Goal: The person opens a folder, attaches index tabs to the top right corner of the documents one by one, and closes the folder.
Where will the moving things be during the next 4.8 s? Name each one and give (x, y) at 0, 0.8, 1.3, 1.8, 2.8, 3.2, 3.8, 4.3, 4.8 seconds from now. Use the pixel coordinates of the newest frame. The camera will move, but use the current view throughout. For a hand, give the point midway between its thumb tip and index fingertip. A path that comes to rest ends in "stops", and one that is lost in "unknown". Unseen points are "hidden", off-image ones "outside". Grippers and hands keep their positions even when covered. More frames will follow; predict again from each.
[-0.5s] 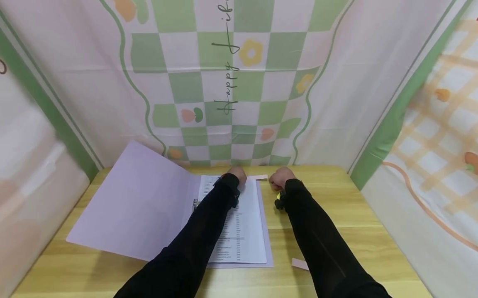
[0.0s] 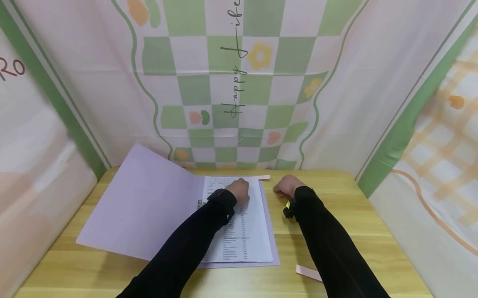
printed white document page: (238, 222) (238, 222) (238, 222) (238, 222) (231, 223) (232, 223) (232, 221) (229, 222) (227, 219)
left hand: (256, 193) (255, 212) (256, 249) (257, 248) (256, 246) (253, 244) (251, 243) (254, 239) (243, 243)
right hand: (288, 193) (289, 206) (287, 231) (278, 244) (283, 261) (283, 261) (272, 249) (257, 241) (255, 248)

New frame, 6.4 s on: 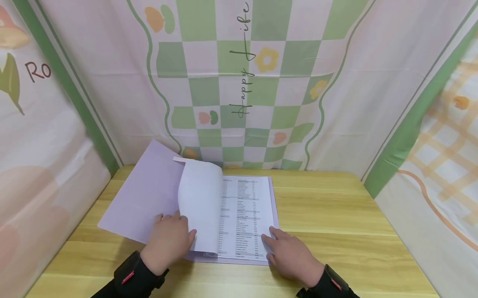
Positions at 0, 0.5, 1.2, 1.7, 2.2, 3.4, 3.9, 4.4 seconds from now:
printed white document page: (201, 205) (195, 207) (187, 202) (187, 207) stops
left hand: (195, 234) (181, 229) (217, 230) (228, 254) (229, 263) (230, 267) (228, 263) (227, 263)
right hand: (273, 250) (273, 250) (273, 250) (246, 231) (227, 230) (225, 202) (225, 193) (225, 189)

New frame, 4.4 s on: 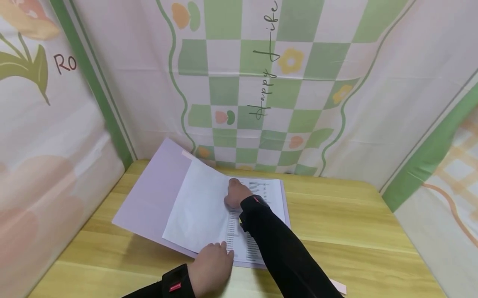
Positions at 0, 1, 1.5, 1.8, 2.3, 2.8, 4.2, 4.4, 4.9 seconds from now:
pad of pink index tabs: (339, 286) hidden hidden hidden hidden hidden (305, 251) (296, 241) (277, 230)
left hand: (237, 266) (239, 266) (235, 275) (236, 274) (240, 272) (240, 272) (238, 274) (248, 268) (273, 236)
right hand: (237, 190) (237, 210) (235, 246) (233, 255) (268, 270) (317, 270) (317, 258) (308, 250) (284, 239)

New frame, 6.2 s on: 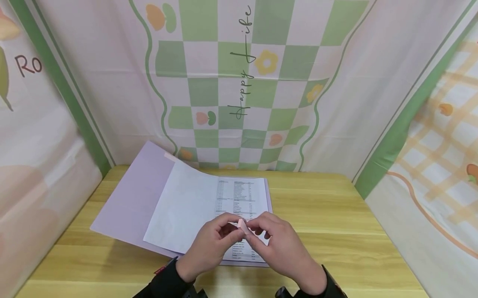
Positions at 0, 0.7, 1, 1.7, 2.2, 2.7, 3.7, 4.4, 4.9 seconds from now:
pad of pink index tabs: (245, 227) (249, 230) (247, 229) (248, 237) (246, 236) (242, 229) (289, 271) (306, 292) (314, 281)
single pink index tab: hidden hidden hidden (252, 237) (251, 237) (254, 232) (281, 220) (283, 224) (288, 222)
left hand: (254, 229) (255, 231) (256, 232) (259, 240) (257, 239) (248, 230) (289, 278) outside outside
right hand: (251, 234) (256, 235) (256, 235) (261, 243) (261, 243) (269, 239) (294, 227) (297, 232) (302, 229)

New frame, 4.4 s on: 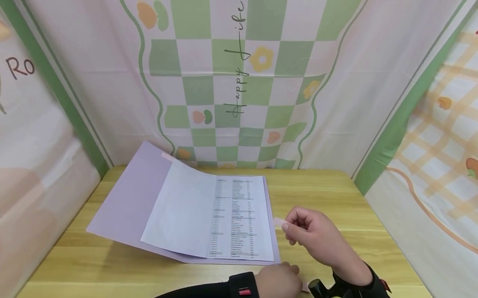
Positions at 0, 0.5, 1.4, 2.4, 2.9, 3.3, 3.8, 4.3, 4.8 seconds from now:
pad of pink index tabs: (305, 290) (312, 279) hidden (306, 274) stops
single pink index tab: (279, 223) (284, 221) (287, 214) (281, 173) (270, 170) (271, 166) (267, 168) (260, 174) (260, 175)
left hand: outside outside (316, 288) (284, 172) (273, 169) (269, 169) (261, 171) stops
right hand: (294, 230) (298, 228) (301, 221) (295, 177) (282, 173) (279, 170) (273, 173) (272, 178) (271, 178)

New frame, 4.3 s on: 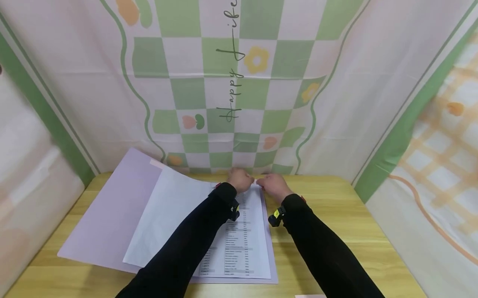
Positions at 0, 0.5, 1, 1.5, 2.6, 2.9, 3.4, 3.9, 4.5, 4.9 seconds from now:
right hand: (269, 185) (267, 186) (268, 187) (268, 187) (267, 187) (267, 188) (266, 186) (268, 186) (270, 189) (281, 191)

